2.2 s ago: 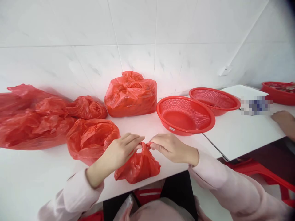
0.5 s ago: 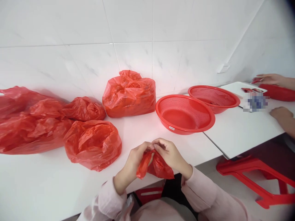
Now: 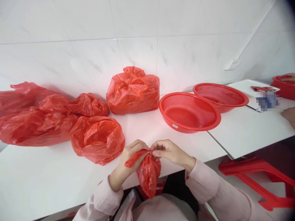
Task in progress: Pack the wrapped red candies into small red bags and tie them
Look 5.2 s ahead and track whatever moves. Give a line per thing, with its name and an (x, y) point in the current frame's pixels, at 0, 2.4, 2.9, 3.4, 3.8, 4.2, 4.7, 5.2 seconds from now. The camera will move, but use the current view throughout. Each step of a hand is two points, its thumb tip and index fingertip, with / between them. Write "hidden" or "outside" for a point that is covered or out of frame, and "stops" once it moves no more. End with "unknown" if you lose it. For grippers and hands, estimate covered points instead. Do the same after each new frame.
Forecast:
small red plastic bag: hidden (96, 107) (107, 157) (169, 155) (178, 137) (192, 133) (157, 165) (178, 172)
red plastic colander basket: (189, 112) (189, 112) (189, 112) (189, 112) (192, 109) (204, 104) (218, 98) (218, 98)
red plastic colander basket: (221, 96) (221, 96) (221, 96) (221, 96) (241, 83) (230, 91) (187, 113) (187, 114)
right hand: (152, 154)/(150, 154) (108, 94)/(107, 91) (131, 133)/(125, 131) unknown

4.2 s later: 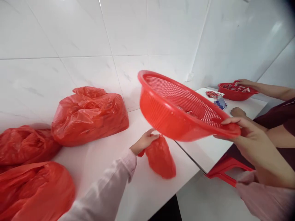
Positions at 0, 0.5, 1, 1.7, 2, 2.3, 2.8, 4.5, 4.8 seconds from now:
small red plastic bag: (160, 157) outside outside (107, 206) (110, 208) (107, 220) outside hidden (119, 211)
red plastic colander basket: (169, 119) (181, 111) stops
red plastic colander basket: (182, 109) (153, 133) (148, 138) stops
left hand: (160, 134)/(160, 129) (109, 201)/(115, 186) (109, 217)/(112, 179) (67, 207)/(73, 201) outside/(76, 217) outside (84, 216)/(94, 192) unknown
right hand: (219, 130)/(222, 124) (178, 154)/(179, 143) (145, 184)/(141, 179) (160, 195)/(153, 186) (119, 204)/(112, 202) (133, 219)/(125, 209) outside unknown

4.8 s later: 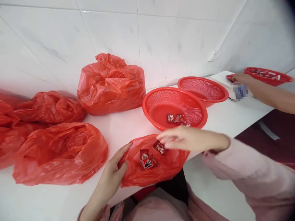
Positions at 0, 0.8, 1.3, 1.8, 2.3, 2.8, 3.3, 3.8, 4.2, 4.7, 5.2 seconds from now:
small red plastic bag: (152, 162) (156, 160) (153, 164) (146, 167) (131, 188) (123, 179) (124, 187) (122, 173) (127, 170) (127, 185) (132, 183)
handful of wrapped red candies: (178, 120) (173, 119) (147, 152) (153, 157) (142, 174) hidden hidden hidden hidden hidden hidden
left hand: (129, 162)/(132, 144) (134, 160)/(136, 143) (136, 157)/(135, 141) (114, 173)/(108, 180) (69, 150)/(89, 141) unknown
right hand: (166, 143)/(158, 136) (178, 124)/(171, 122) (158, 160)/(148, 158) (189, 151)/(187, 153) (183, 133)/(179, 134) (172, 120)/(156, 112) (109, 146)/(92, 139) (135, 146)/(142, 144) (133, 132)/(123, 131) (149, 156)/(149, 161) (159, 146)/(156, 150)

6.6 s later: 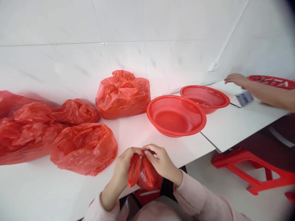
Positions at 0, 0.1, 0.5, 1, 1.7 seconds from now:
small red plastic bag: (147, 173) (146, 174) (140, 180) (139, 168) (141, 164)
left hand: (138, 158)/(142, 155) (138, 158)/(142, 156) (138, 157)/(141, 155) (130, 160)/(134, 158) (138, 163)/(136, 151)
right hand: (146, 151)/(140, 151) (145, 152)/(140, 152) (142, 159)/(141, 157) (149, 158)/(147, 161) (140, 162)/(141, 150)

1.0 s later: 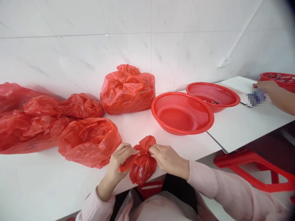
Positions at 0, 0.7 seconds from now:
left hand: (134, 155)/(139, 154) (142, 159)/(140, 147)
right hand: (153, 154)/(151, 158) (144, 158)/(144, 147)

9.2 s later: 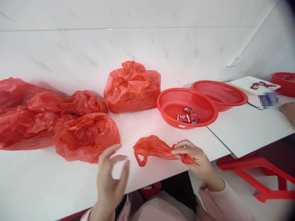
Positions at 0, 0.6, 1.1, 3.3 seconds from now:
small red plastic bag: (157, 149) (164, 147) (148, 147) (160, 141)
handful of wrapped red candies: (183, 118) (183, 118) (183, 118) (163, 139)
left hand: (129, 161)/(129, 157) (145, 157)/(147, 147) (121, 149)/(120, 146) (130, 138)/(134, 128)
right hand: (179, 155)/(172, 153) (180, 153)/(175, 144) (172, 157)/(165, 139) (173, 135)/(169, 125)

